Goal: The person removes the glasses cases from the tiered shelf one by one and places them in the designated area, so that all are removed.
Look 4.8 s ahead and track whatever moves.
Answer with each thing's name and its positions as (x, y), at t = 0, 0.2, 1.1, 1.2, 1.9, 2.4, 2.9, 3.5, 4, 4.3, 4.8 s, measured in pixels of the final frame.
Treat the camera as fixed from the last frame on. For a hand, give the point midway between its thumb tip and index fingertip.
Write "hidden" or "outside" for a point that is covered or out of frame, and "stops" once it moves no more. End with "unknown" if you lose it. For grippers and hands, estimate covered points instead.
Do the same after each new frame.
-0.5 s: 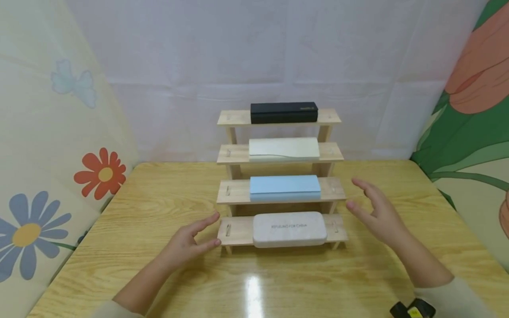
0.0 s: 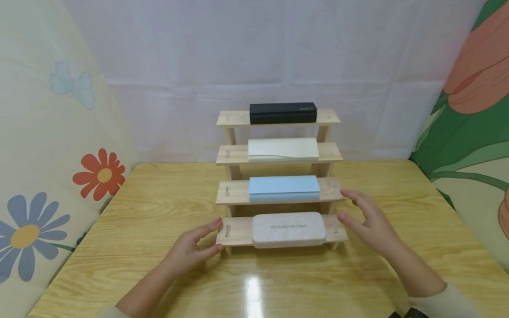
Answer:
white rounded glasses case with printed text: (289, 229) (289, 229) (289, 229) (289, 229) (289, 229) (289, 229) (289, 229) (290, 229) (297, 226) (305, 219) (320, 202)
right hand: (320, 202) (315, 207) (304, 218) (302, 220) (288, 224) (280, 228) (280, 229) (281, 228) (290, 225) (298, 218) (313, 201)

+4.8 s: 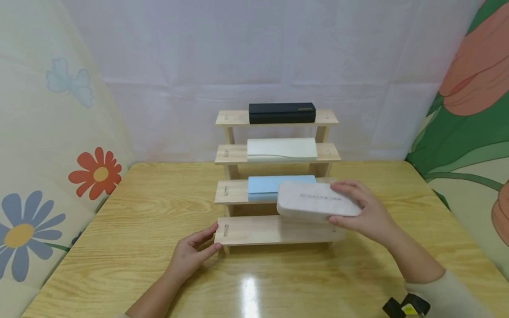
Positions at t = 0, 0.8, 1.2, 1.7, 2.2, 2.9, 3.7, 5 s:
white rounded glasses case with printed text: (318, 201) (345, 180) (360, 170) (376, 166) (386, 166) (392, 179) (388, 191) (387, 198)
right hand: (311, 201) (338, 181) (353, 173) (368, 168) (378, 167) (384, 181) (379, 191) (377, 199)

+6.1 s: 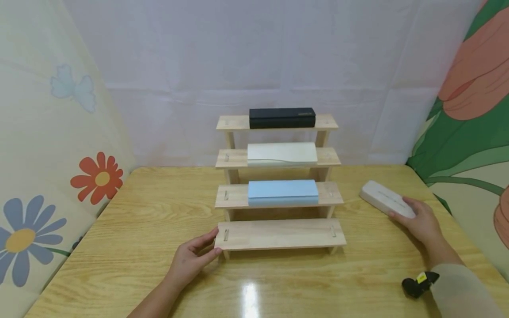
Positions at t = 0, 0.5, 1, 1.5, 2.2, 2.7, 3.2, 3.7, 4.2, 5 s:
right hand: (378, 202) (377, 200) (376, 197) (376, 195) (378, 187) (376, 179) (371, 174) (360, 171) (346, 173) (322, 181)

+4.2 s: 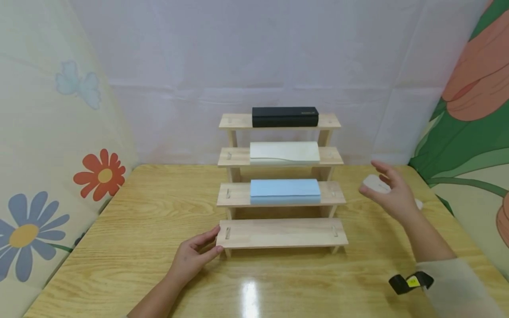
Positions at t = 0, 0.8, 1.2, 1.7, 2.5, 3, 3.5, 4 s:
right hand: (348, 173) (324, 181) (311, 184) (295, 188) (279, 188) (275, 190) stops

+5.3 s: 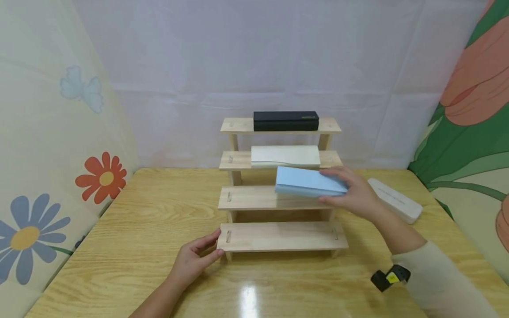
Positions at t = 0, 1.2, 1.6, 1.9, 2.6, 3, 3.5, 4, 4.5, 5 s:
light blue glasses case: (311, 183) (360, 173) (373, 176) (385, 179) (394, 192) (390, 200) (387, 209) (384, 215) stops
right hand: (301, 184) (350, 177) (364, 178) (375, 181) (382, 194) (379, 202) (376, 212) (372, 217) stops

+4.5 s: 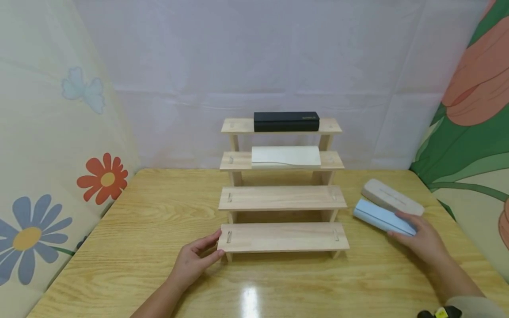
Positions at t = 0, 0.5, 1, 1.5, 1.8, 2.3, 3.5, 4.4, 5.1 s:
light blue glasses case: (385, 218) (385, 219) (385, 219) (385, 219) (385, 219) (385, 220) (388, 221) (391, 213) (392, 207)

